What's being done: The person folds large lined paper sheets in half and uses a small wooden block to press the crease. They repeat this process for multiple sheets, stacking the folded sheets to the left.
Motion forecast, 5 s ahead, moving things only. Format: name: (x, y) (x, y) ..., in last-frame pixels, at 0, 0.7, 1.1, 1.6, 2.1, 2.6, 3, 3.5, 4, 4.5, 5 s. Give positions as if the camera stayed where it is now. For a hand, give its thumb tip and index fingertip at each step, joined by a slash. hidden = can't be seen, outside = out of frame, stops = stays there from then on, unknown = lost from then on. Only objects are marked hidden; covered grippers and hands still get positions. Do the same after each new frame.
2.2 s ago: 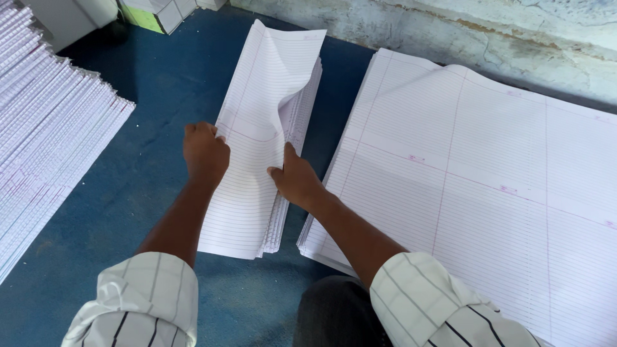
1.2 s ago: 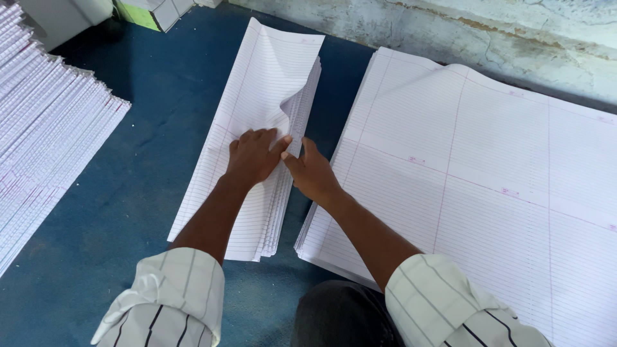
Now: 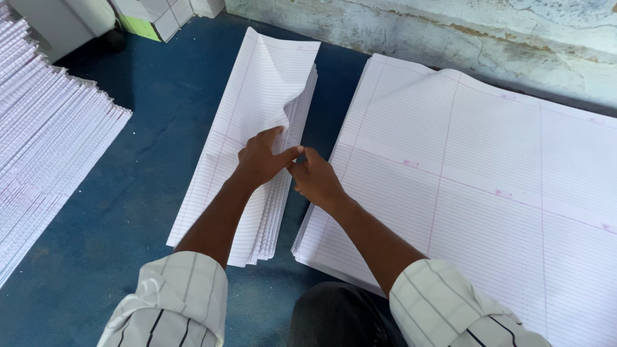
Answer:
folded lined paper sheet: (246, 143) (247, 142) (246, 139) (245, 144) (248, 139) (252, 136) stops
left hand: (302, 149)/(279, 129) (290, 137)/(284, 135) (303, 135)/(286, 108) (289, 101)/(286, 111) (282, 82)/(288, 99) (303, 82)/(293, 86) (283, 102)/(288, 90) (292, 104)/(285, 90) (311, 99)/(299, 82) (261, 90)/(252, 85) (235, 104)/(225, 109)
right hand: (287, 163)/(295, 157) (290, 168)/(304, 150) (290, 168)/(302, 150) (295, 154)/(307, 151) (267, 165)/(293, 148) (274, 168)/(291, 149) (277, 169)/(293, 149) (274, 168)/(291, 148) (267, 165)/(289, 154) (271, 159)/(290, 146) (269, 160)/(284, 142)

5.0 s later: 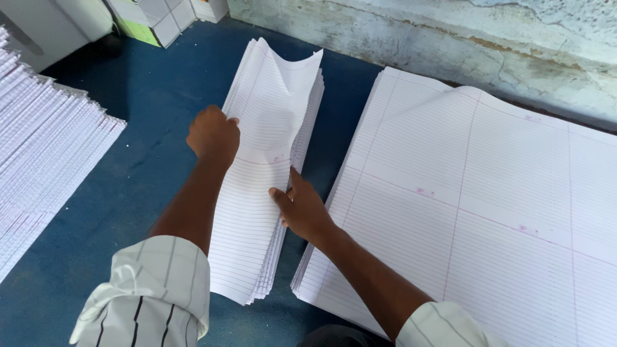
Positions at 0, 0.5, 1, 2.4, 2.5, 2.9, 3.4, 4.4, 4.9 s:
folded lined paper sheet: (255, 162) (253, 162) (248, 165) (255, 164) (256, 164) (255, 165) (248, 174) stops
left hand: (235, 122)/(223, 127) (234, 137)/(235, 114) (238, 147)/(234, 119) (262, 166)/(226, 119) (263, 167)/(227, 119) (263, 168)/(227, 120) (259, 159)/(223, 115) (308, 195)/(285, 144) (382, 227)/(378, 201)
right hand: (270, 189)/(287, 167) (268, 179)/(301, 152) (255, 154)/(249, 128) (275, 167)/(297, 112) (275, 168)/(297, 113) (276, 169)/(296, 113) (291, 133)/(311, 101) (469, 164)/(481, 139) (539, 244)/(542, 247)

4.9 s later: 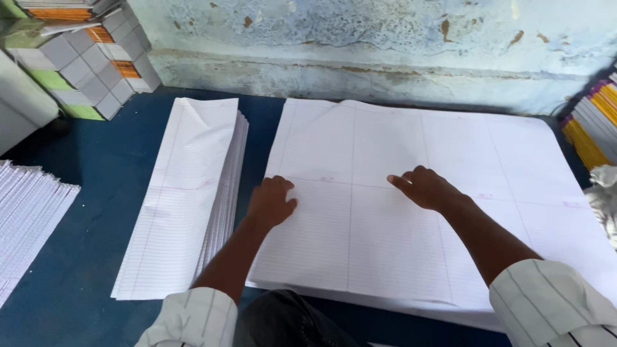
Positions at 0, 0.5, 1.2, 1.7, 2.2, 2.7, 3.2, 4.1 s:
large unfolded lined paper sheet: (424, 193) (424, 193) (424, 193) (424, 193) (395, 194) (395, 194) stops
left hand: (295, 202)/(290, 185) (333, 218)/(327, 204) (420, 241)/(420, 223) (484, 279)/(474, 246) (527, 326)/(533, 295) (526, 324)/(528, 294) (527, 326)/(532, 293) (556, 307)/(542, 291)
right hand: (389, 177)/(403, 183) (433, 221)/(440, 212) (505, 257)/(506, 234) (559, 275)/(564, 254) (603, 294)/(615, 296) (611, 297)/outside outside outside

